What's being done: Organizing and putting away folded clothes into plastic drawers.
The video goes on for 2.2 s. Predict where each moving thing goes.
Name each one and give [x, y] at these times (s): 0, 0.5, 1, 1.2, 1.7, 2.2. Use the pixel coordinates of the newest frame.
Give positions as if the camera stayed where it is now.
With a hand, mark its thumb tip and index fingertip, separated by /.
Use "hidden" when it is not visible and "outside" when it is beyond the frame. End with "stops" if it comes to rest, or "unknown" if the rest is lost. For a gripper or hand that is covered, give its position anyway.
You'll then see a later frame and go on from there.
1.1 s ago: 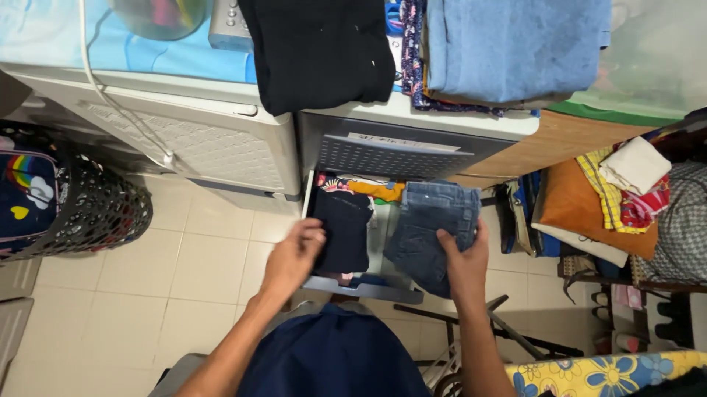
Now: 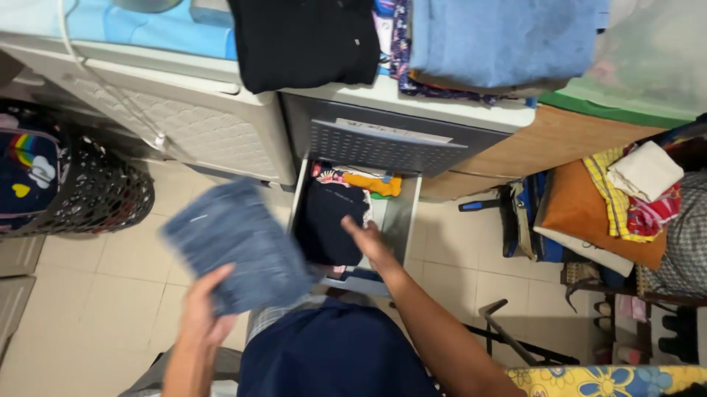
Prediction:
folded blue denim shorts: [237, 249] [160, 286] [165, 266] [166, 264] [161, 274] [161, 267]
folded dark navy garment: [331, 224] [334, 208] [355, 195] [349, 205] stops
left hand: [231, 264]/[237, 248] [148, 313]/[152, 291] [156, 291]/[154, 268] [159, 290]/[158, 268] [153, 299]/[149, 275] [152, 293]/[148, 270]
right hand: [347, 213]/[354, 214] [344, 203]/[335, 212] [371, 207]/[367, 206] [364, 212]/[364, 212] [337, 226]/[353, 191] [348, 240]/[337, 199]

